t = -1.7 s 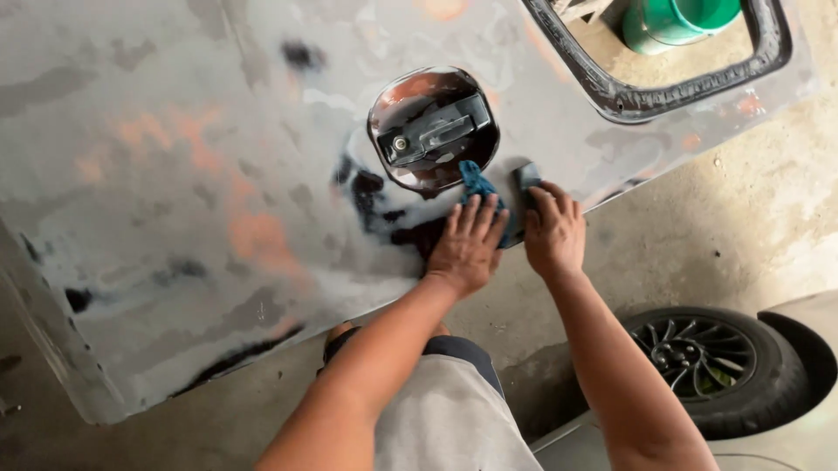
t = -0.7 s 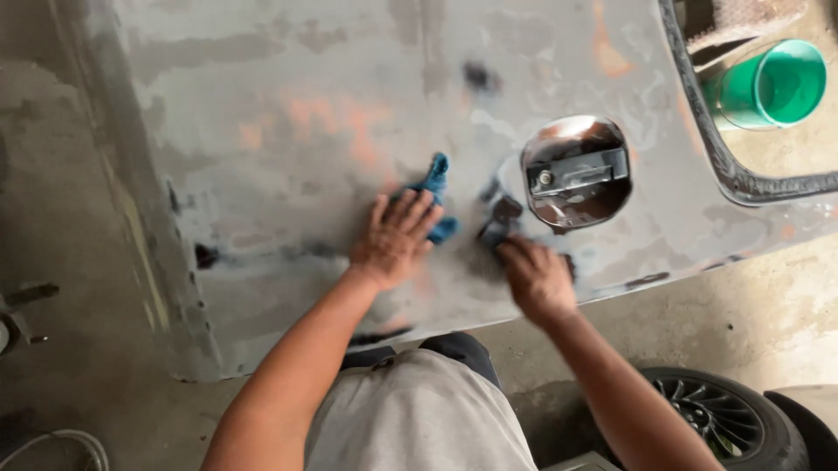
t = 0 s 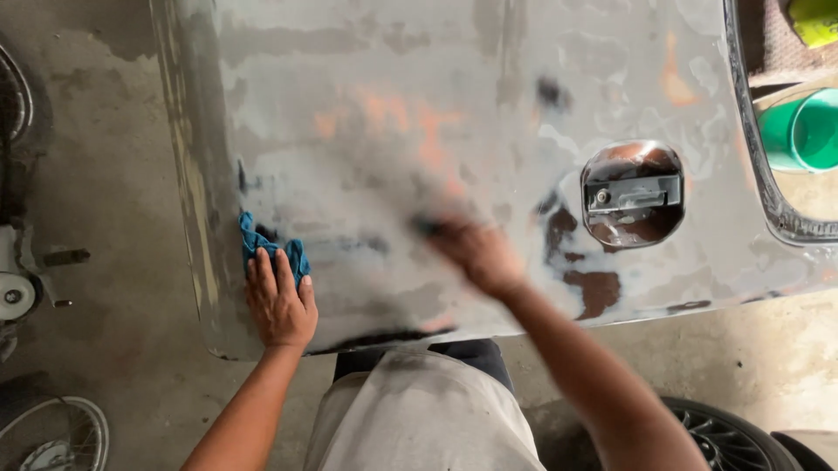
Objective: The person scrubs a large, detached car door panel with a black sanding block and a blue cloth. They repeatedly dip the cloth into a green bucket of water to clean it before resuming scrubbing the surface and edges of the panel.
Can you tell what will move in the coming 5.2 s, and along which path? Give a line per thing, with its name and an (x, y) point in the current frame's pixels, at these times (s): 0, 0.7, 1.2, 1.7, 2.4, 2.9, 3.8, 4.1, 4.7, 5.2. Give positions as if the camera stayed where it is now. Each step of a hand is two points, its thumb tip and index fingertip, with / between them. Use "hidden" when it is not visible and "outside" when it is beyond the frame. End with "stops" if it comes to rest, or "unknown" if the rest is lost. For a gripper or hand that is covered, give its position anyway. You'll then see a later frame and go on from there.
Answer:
blue cloth: (271, 249) (335, 240) (356, 238) (442, 265) (778, 355) outside outside outside outside (837, 119)
black sanding block: (435, 228) (577, 210) (637, 261) (604, 287) (815, 347) outside outside outside outside outside
left hand: (306, 278)/(280, 250) (365, 275)/(350, 239) (381, 279)/(371, 243) (448, 308)/(458, 277) (804, 367)/(815, 338) outside outside outside outside outside
right hand: (465, 250)/(435, 236) (566, 237)/(572, 214) (618, 283)/(617, 261) (599, 309)/(606, 282) (828, 368)/(802, 341) outside outside outside outside outside

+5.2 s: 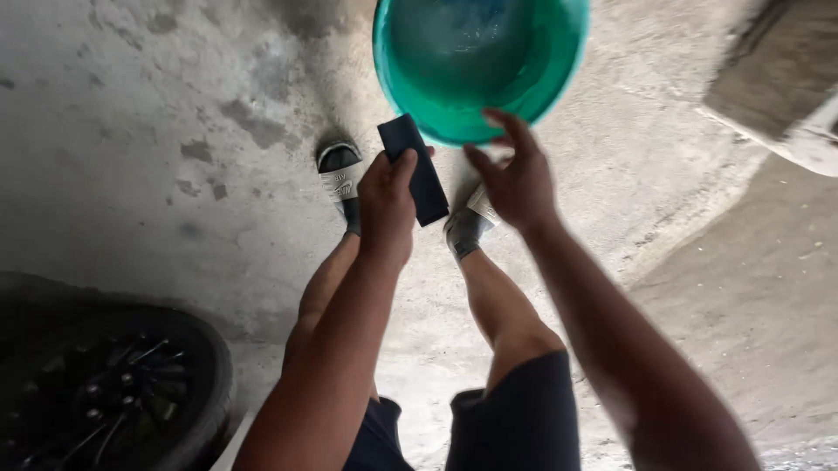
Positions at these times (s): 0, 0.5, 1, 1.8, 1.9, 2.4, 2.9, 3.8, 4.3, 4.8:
blue cloth: (489, 39) (476, 34) (465, 49) (434, 147) (428, 147) (453, 51) (409, 151) (450, 72) (420, 220) outside
black sanding block: (414, 169) (415, 175) (412, 164) (409, 128) (417, 131) (412, 154) (385, 142) (411, 154) (391, 222) outside
left hand: (408, 157)/(419, 153) (414, 166)/(426, 164) (416, 162)/(422, 159) (416, 139)/(422, 125) (422, 141)/(431, 123) (415, 153)/(422, 142) (397, 147)/(400, 131) (413, 154)/(418, 145) (396, 250)/(405, 222) outside
right hand: (468, 152)/(488, 112) (435, 73)/(453, 36) (487, 69)/(483, 42) (467, 210)/(470, 192) (455, 199)/(466, 172) (453, 87)/(449, 64) (449, 205)/(449, 192) (446, 102)/(447, 79) (393, 269)/(402, 217) outside

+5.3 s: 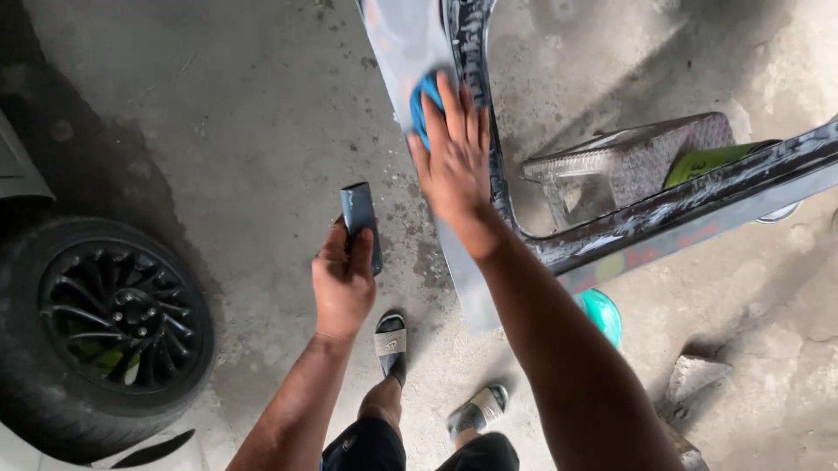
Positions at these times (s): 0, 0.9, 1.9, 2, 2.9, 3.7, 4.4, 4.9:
blue cloth: (429, 107) outside (477, 93) (479, 88) (457, 51) outside stops
black sanding block: (361, 226) (316, 21) outside (414, 41) outside outside outside outside
left hand: (365, 233)/(367, 223) (311, 36)/(304, 9) (379, 41)/outside (370, 65)/(420, 23) outside outside outside outside
right hand: (411, 134)/(425, 91) (358, 1)/outside (451, 75)/(493, 78) (458, 75)/(501, 77) (456, 3)/(497, 22) outside outside outside

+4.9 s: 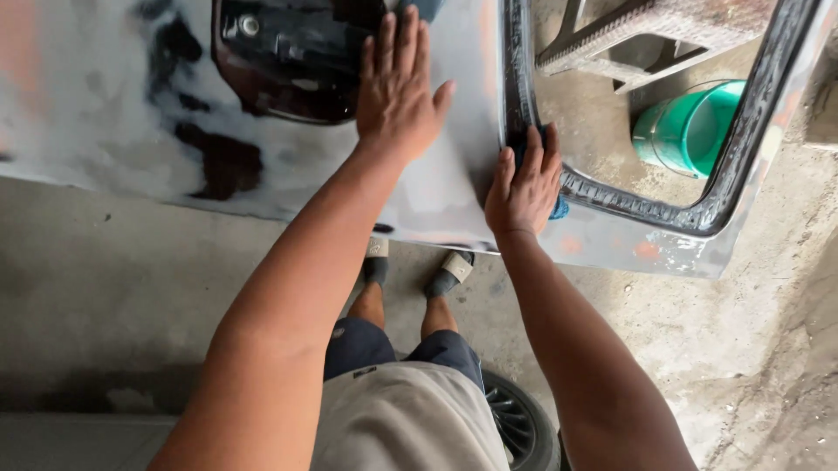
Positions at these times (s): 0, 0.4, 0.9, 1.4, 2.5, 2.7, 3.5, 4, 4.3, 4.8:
blue cloth: (540, 181) (537, 179) (522, 184) (360, 169) outside outside (514, 158) (503, 180) (558, 194) (569, 198)
black sanding block: (419, 13) (358, 148) (207, 139) (208, 143) outside outside (478, 112) (427, 133) (460, 127) (496, 200)
left hand: (458, 91)/(430, 27) (389, 225)/(375, 168) (256, 195)/(210, 151) (258, 205)/(218, 159) (443, 56)/outside outside (447, 180)/(469, 120) (389, 206)/(421, 141) (443, 209)/(451, 129) (478, 257)/(477, 189)
right hand: (508, 149)/(534, 127) (503, 151)/(534, 128) (474, 156)/(520, 126) (340, 213)/(333, 159) outside outside (493, 175)/(521, 150) (479, 200)/(509, 171) (543, 210)/(570, 187) (553, 232)/(571, 195)

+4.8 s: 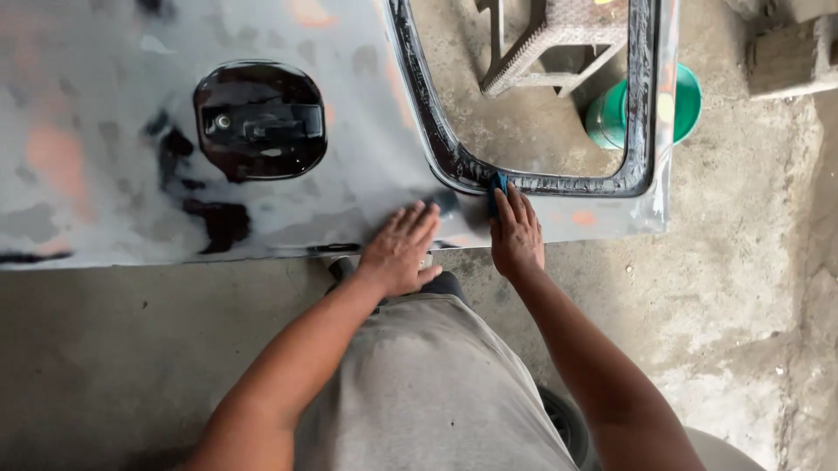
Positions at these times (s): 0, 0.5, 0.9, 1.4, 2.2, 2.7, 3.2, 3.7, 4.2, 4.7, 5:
blue cloth: (499, 192) (500, 194) (501, 193) (498, 192) (368, 157) (309, 191) (354, 178) (354, 185) stops
black sanding block: (439, 207) (399, 206) (238, 224) (256, 203) (226, 193) (212, 185) (286, 150) (293, 152) (297, 146) (296, 151) (240, 153)
left hand: (435, 255)/(422, 201) (427, 261)/(402, 212) (303, 243)/(253, 225) (312, 226)/(265, 205) (250, 254)/(229, 207) (209, 233)/(208, 199) (307, 195)/(295, 153) (327, 184)/(306, 155) (325, 177)/(303, 148) (334, 181)/(311, 153) (288, 187)/(261, 156)
right hand: (493, 222)/(500, 189) (496, 219)/(502, 188) (495, 215)/(502, 185) (490, 218)/(500, 188) (348, 186)/(364, 149) (306, 226)/(298, 193) (350, 216)/(354, 181) (359, 222)/(351, 185) stops

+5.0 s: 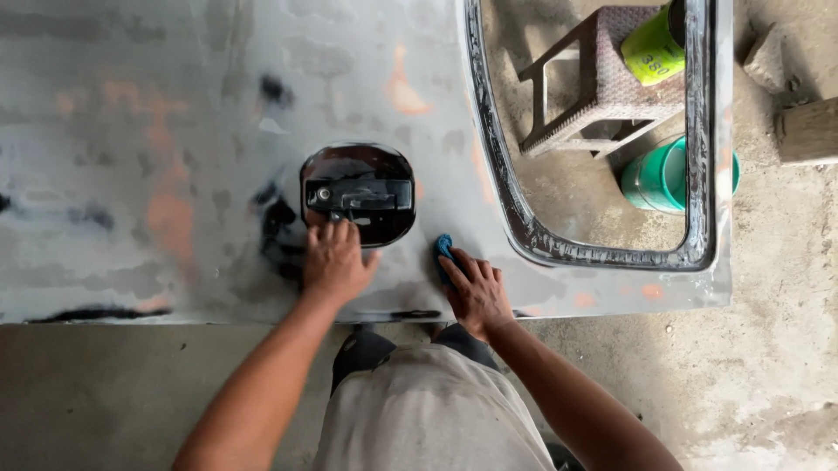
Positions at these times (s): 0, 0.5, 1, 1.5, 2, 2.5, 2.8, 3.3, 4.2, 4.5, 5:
blue cloth: (444, 255) (455, 248) (406, 257) (305, 258) (381, 261) (420, 235) (408, 243) (366, 244) stops
black sanding block: (335, 220) (313, 243) (387, 283) (406, 277) (454, 246) (476, 255) (459, 144) (457, 142) (443, 129) (442, 178) (461, 186)
left hand: (377, 252)/(352, 222) (342, 281)/(321, 245) (365, 284)/(354, 236) (319, 292)/(319, 252) (385, 297)/(396, 269) (433, 265)/(434, 232) (409, 273)/(417, 243) (387, 271)/(387, 243) stops
right hand: (446, 287)/(441, 253) (446, 284)/(452, 248) (410, 252)/(424, 235) (402, 299)/(397, 272) (455, 267)/(448, 242) (487, 270)/(474, 247) (466, 158)/(455, 142) (454, 165)/(448, 144) (452, 142)/(447, 119) (452, 184)/(437, 179) (474, 205)/(454, 183)

